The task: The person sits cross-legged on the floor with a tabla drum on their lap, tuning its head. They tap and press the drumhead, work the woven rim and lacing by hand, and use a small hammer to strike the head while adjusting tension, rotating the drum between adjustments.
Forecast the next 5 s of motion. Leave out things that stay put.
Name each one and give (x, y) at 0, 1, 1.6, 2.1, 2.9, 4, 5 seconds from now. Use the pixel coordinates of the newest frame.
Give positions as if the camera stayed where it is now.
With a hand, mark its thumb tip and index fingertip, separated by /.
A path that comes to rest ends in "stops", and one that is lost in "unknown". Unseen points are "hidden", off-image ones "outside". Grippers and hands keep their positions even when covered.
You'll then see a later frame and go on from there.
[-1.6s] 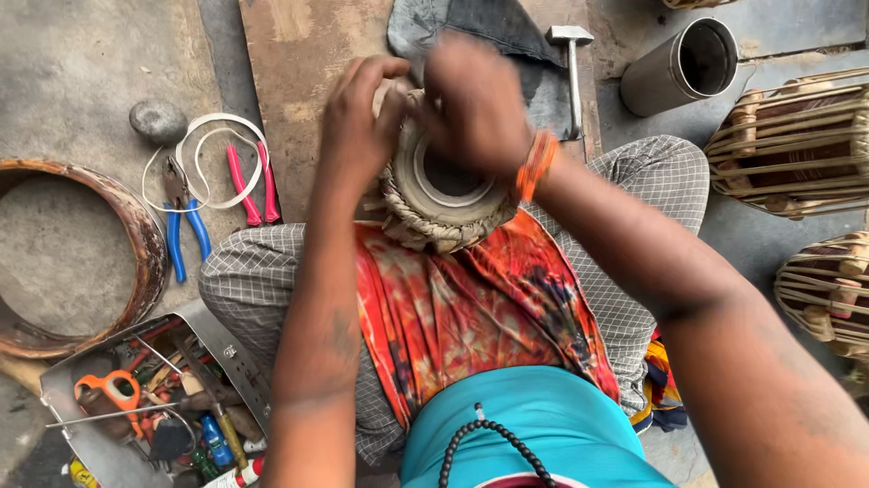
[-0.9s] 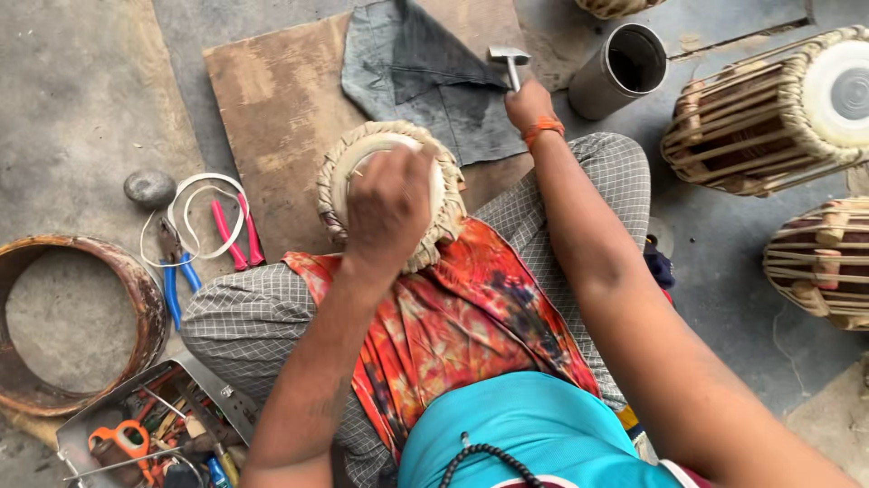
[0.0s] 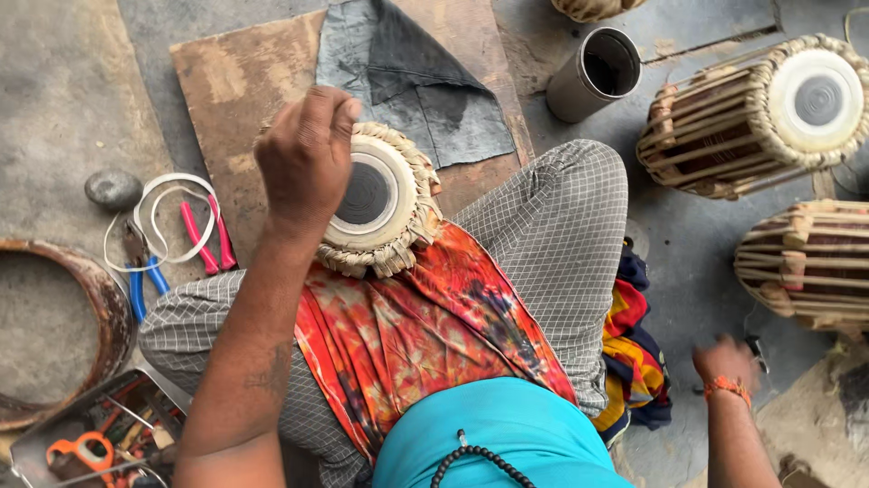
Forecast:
small tabla drum with woven rim: (361, 198) (377, 196) (373, 192) (363, 185) (375, 195) (367, 180) (367, 179)
thin pale strip: hidden (309, 102) (296, 93) (398, 157) (308, 75) hidden hidden
left hand: (369, 117)/(355, 126) (396, 135)/(401, 136) (403, 107)/(390, 115) (440, 159)/(429, 157) (393, 97)/(382, 88) (422, 118)/(423, 109) (403, 114)/(394, 111)
right hand: (693, 346)/(721, 332) (375, 117)/(361, 103) (378, 116)/(366, 108) (378, 110)/(364, 109) (388, 110)/(378, 104) (422, 235)/(432, 148) (415, 238)/(425, 131)

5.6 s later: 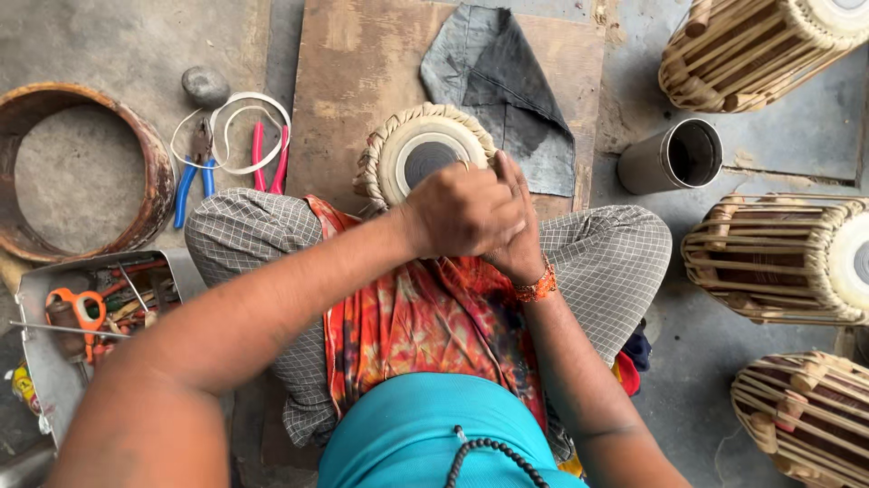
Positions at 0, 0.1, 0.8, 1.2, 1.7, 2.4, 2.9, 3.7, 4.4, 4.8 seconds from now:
small tabla drum with woven rim: (428, 165) (430, 182) (435, 180) (438, 184) (433, 169) (435, 181) (440, 174) (471, 179) (456, 185) (470, 178)
thin pale strip: (462, 164) (432, 102) (404, 65) (416, 85) (451, 144) (453, 83) hidden hidden hidden hidden
left hand: (499, 164)/(494, 150) (491, 131)/(484, 118) (491, 126)/(484, 107) (492, 127)/(485, 104) (504, 160)/(501, 132) (531, 129)/(527, 91) (542, 119)/(537, 56) (474, 92)/(471, 107) (478, 104)/(485, 114) (475, 101)/(485, 110)
right hand: (452, 242)/(493, 162) (452, 242)/(497, 161) (456, 240)/(507, 153) (454, 238)/(500, 156) (460, 244)/(508, 153) (461, 237)/(510, 158) (481, 180)/(506, 139) (452, 139)/(456, 139) (435, 167)/(440, 157) (421, 209)/(435, 200)

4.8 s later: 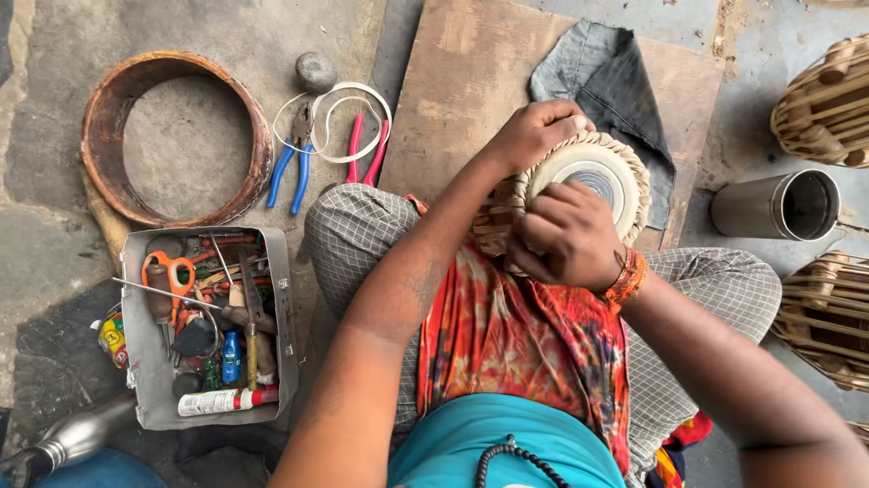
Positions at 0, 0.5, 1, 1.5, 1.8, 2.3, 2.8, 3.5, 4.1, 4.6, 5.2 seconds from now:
small tabla drum with woven rim: (570, 201) (557, 206) (569, 200) (555, 205) (559, 205) (571, 199) (542, 209) (542, 207) (555, 204) (567, 194) (547, 203)
left hand: (581, 121)/(587, 131) (584, 118)/(589, 125) (581, 118)/(588, 128) (579, 116)/(586, 123) (580, 116)/(587, 123) (576, 116)/(582, 124) (553, 114)/(562, 114) (559, 114)/(568, 122) (574, 113)/(576, 118) (567, 119)/(570, 121) (551, 121)/(559, 120)
right hand: (524, 227)/(543, 221) (559, 158)/(580, 162) (548, 214)/(568, 213) (562, 164)/(585, 164) (563, 144)/(586, 156) (533, 215)/(559, 211) (544, 158)/(560, 150) (546, 207)/(553, 191) (575, 167)/(596, 167) (569, 174)/(585, 167) (543, 200)/(547, 181)

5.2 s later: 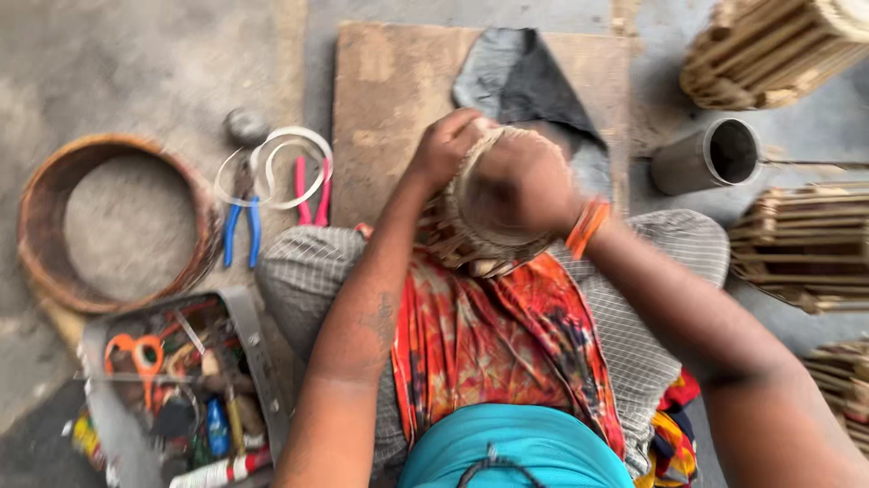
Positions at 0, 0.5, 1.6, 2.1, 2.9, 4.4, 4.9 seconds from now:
small tabla drum with woven rim: (496, 201) (506, 198) (490, 206) (497, 193) (487, 208) (486, 203) (468, 199)
left hand: (481, 124)/(490, 121) (492, 121)/(494, 122) (475, 122)/(480, 126) (477, 126)/(481, 137) (465, 122)/(473, 122) (452, 133)/(462, 144) (434, 115)/(444, 125)
right hand: (489, 198)/(488, 180) (475, 173)/(500, 168) (470, 206)/(486, 191) (455, 249)/(473, 232) (451, 177)/(468, 164) (449, 221)/(465, 210) (443, 212)/(446, 196)

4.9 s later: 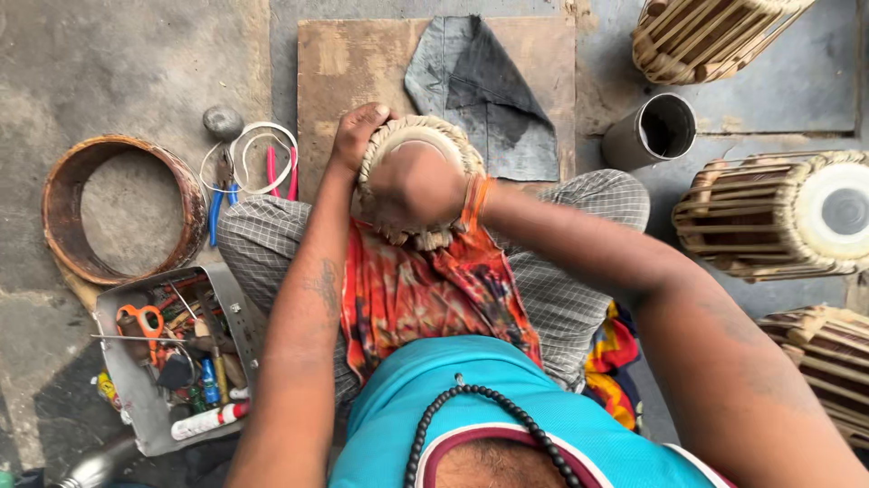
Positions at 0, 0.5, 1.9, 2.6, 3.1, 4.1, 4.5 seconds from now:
small tabla drum with woven rim: (418, 180) (419, 180) (428, 176) (431, 174) (439, 179) (432, 186) (432, 184)
left hand: (387, 103)/(398, 112) (389, 101)/(400, 112) (396, 121)/(405, 102) (407, 129)/(419, 111) (398, 145)/(389, 122) (399, 133)/(408, 122) (400, 132)/(410, 125)
right hand: (390, 193)/(391, 179) (391, 180)/(389, 164) (412, 176)/(418, 157) (402, 193)/(401, 176) (423, 191)/(422, 164) (413, 185)/(410, 160) (398, 196)/(408, 178)

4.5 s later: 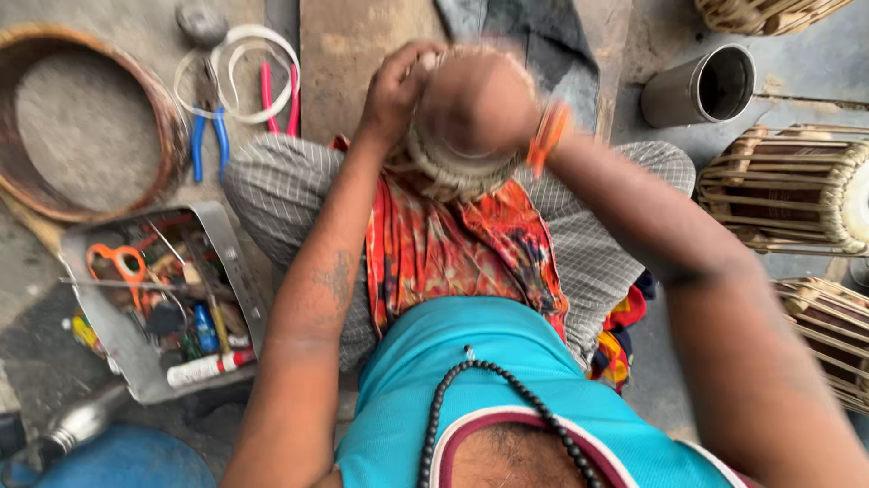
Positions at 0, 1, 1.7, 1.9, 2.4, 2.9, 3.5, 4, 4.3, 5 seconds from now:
small tabla drum with woven rim: (464, 129) (471, 117) (475, 121) (474, 122) (467, 134) (475, 118) (469, 122) (467, 126) (470, 119) (494, 91)
left hand: (430, 61)/(439, 52) (404, 70)/(400, 82) (434, 70)/(444, 46) (428, 73)/(440, 52) (407, 73)/(412, 71) (428, 73)/(440, 54) (302, 297)/(303, 292) (311, 250)/(286, 242) (489, 185)/(443, 130) (514, 163)/(459, 95)
right hand: (431, 142)/(443, 122) (424, 152)/(430, 138) (439, 178)/(453, 161) (434, 162)/(443, 148) (441, 115)/(452, 103) (425, 173)/(427, 157) (440, 140)/(451, 124) (463, 88)/(478, 87) (476, 87)/(504, 78) (478, 38)/(493, 38)

